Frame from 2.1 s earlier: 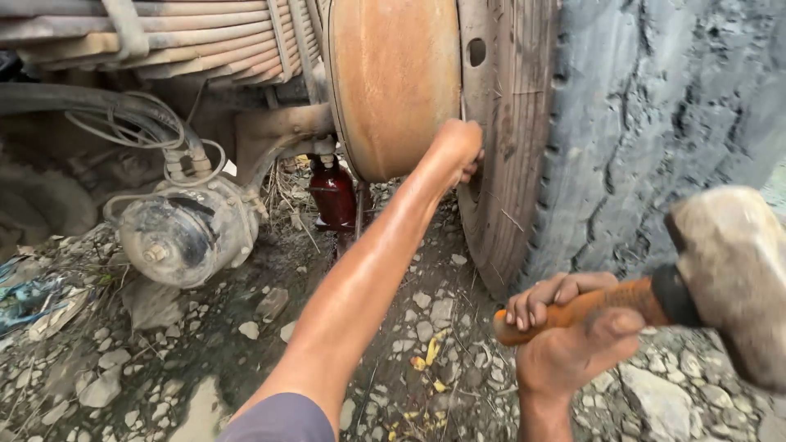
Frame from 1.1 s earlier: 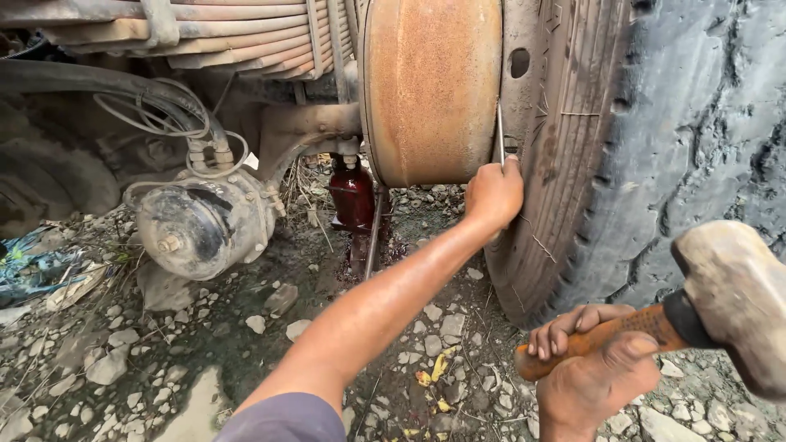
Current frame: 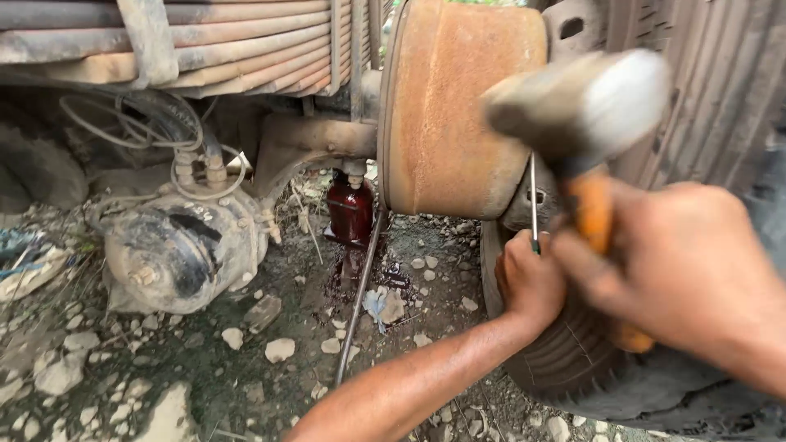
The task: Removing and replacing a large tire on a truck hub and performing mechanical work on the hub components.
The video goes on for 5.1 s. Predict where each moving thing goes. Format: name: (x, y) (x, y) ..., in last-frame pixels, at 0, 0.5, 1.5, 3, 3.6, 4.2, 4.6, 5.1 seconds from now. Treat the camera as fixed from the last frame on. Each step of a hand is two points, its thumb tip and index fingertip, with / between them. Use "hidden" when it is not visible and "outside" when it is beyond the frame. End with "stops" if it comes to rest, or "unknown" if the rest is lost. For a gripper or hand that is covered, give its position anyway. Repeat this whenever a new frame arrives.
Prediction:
orange-handled sledgehammer: (582, 182) (566, 194) (577, 211) (708, 160) (737, 179) (595, 409) (633, 422) (556, 359)
green-handled screwdriver: (534, 221) (528, 223) (519, 225) (541, 223) (555, 230) stops
left hand: (552, 231)/(549, 248) (564, 191)/(570, 205) (524, 248)/(511, 246) (549, 238)/(562, 265) (562, 220)/(565, 242) (571, 214)/(557, 245) (572, 214)/(554, 246) (565, 209)/(549, 241)
right hand: (552, 246)/(585, 221) (564, 257)/(593, 231) (599, 277)/(619, 238) (663, 194)/(673, 226) (671, 212)/(678, 234) (566, 405)/(549, 415) (595, 434)/(569, 409) (549, 372)/(520, 360)

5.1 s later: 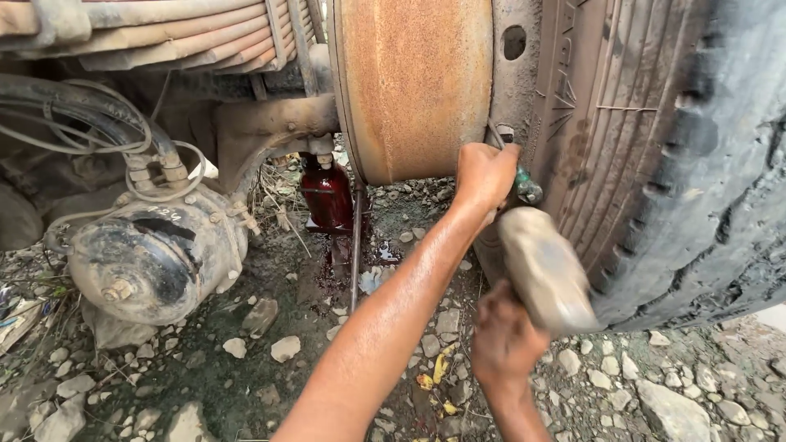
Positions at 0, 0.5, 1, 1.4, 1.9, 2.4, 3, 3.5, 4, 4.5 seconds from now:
orange-handled sledgehammer: (531, 285) (579, 278) (562, 287) (533, 266) (539, 260) (531, 256) (545, 288) (572, 280) (549, 272) (528, 266)
left hand: (515, 143)/(507, 178) (514, 144)/(505, 178) (507, 145)/(498, 178) (505, 146)/(495, 176) (505, 148)/(495, 177) (500, 147)/(505, 161) (500, 145)/(495, 175) (503, 145)/(501, 173) (500, 143)/(504, 162) (494, 139)/(499, 163)
right hand: (524, 298)/(499, 296) (540, 288)/(522, 291) (522, 291)/(509, 297) (517, 274)/(496, 289) (517, 274)/(496, 295) (514, 273)/(491, 291) (546, 308)/(512, 303) (521, 285)/(512, 290) (531, 287)/(510, 294) (510, 280)/(498, 296)

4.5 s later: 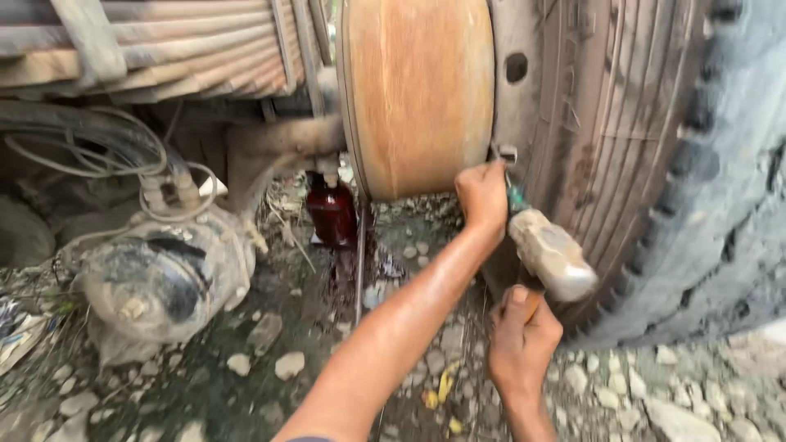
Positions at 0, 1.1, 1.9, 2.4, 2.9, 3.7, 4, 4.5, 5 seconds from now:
orange-handled sledgehammer: (536, 280) (553, 285) (662, 430) (618, 337) (741, 426) (559, 286) (697, 414) (674, 406) (625, 354)
left hand: (499, 153)/(504, 176) (497, 154)/(504, 168) (499, 158)/(504, 167) (502, 153)/(519, 160) (503, 152)/(516, 162) (495, 155)/(516, 161) (495, 153)/(514, 158) (491, 157)/(512, 156) (494, 158)/(508, 153)
right hand: (519, 294)/(506, 310) (531, 301)/(512, 314) (578, 371)/(572, 365) (553, 332)/(534, 324) (613, 389)/(604, 394) (522, 312)/(505, 320) (566, 338)/(557, 343) (585, 347)/(535, 354) (563, 358)/(543, 343)

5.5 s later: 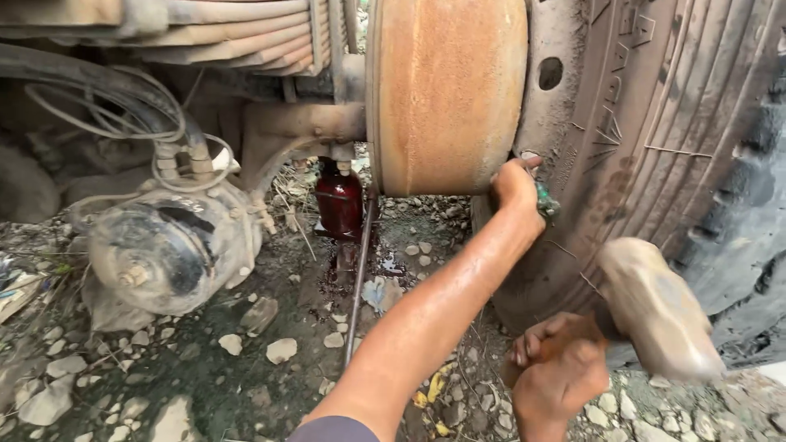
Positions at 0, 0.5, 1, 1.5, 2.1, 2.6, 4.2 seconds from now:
orange-handled sledgehammer: (614, 319) (579, 310) (595, 315) (638, 320) (525, 379) outside outside
green-handled screwdriver: (537, 190) (532, 186) (522, 169) (530, 180) (552, 193) stops
left hand: (528, 162)/(539, 159) (523, 163)/(543, 164) (537, 167)/(528, 178) (518, 147)/(522, 175) (472, 293)/(467, 300) outside outside
right hand: (590, 343)/(553, 329) (569, 329)/(532, 327) (589, 342)/(540, 329) (609, 335)/(564, 331) (528, 417)/(538, 416) outside outside

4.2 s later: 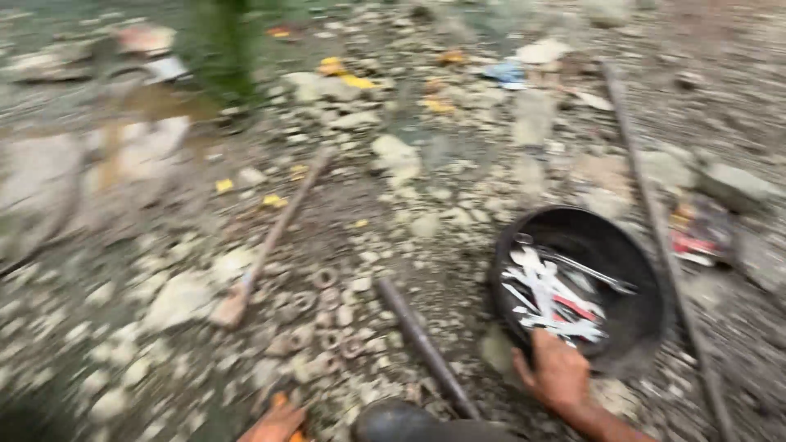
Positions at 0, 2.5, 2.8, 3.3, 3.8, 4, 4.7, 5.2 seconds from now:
orange-handled sledgehammer: (282, 403) hidden hidden hidden hidden hidden hidden (294, 419)

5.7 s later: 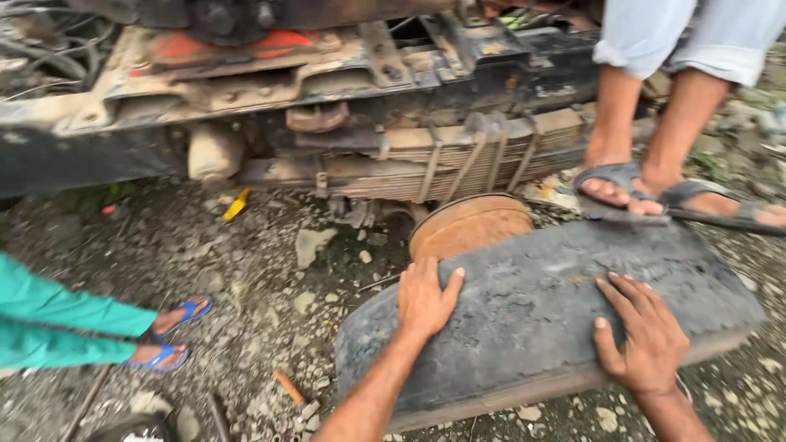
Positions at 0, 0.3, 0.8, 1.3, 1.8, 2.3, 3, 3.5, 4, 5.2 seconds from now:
large truck tire on rim: (540, 322) (552, 323) (578, 342) (601, 363) (601, 347) (570, 314) (589, 311) (573, 312) (610, 329) (604, 319)
left hand: (460, 272)/(437, 264) (463, 264)/(441, 266) (466, 261)/(443, 267) (467, 269)/(447, 266) (459, 265)/(448, 260) (466, 256)/(445, 252) (466, 261)/(444, 262) (466, 258)/(438, 256) (461, 256)/(440, 261) (448, 252)/(434, 249)
right hand: (599, 315)/(603, 280) (603, 316)/(607, 283) (682, 323)/(681, 288) (693, 330)/(690, 305) (691, 319)/(689, 292) (700, 233)/(710, 201) (684, 206)/(674, 219) (682, 200)/(664, 202) (753, 296)/(746, 271) (771, 294)/(751, 268)

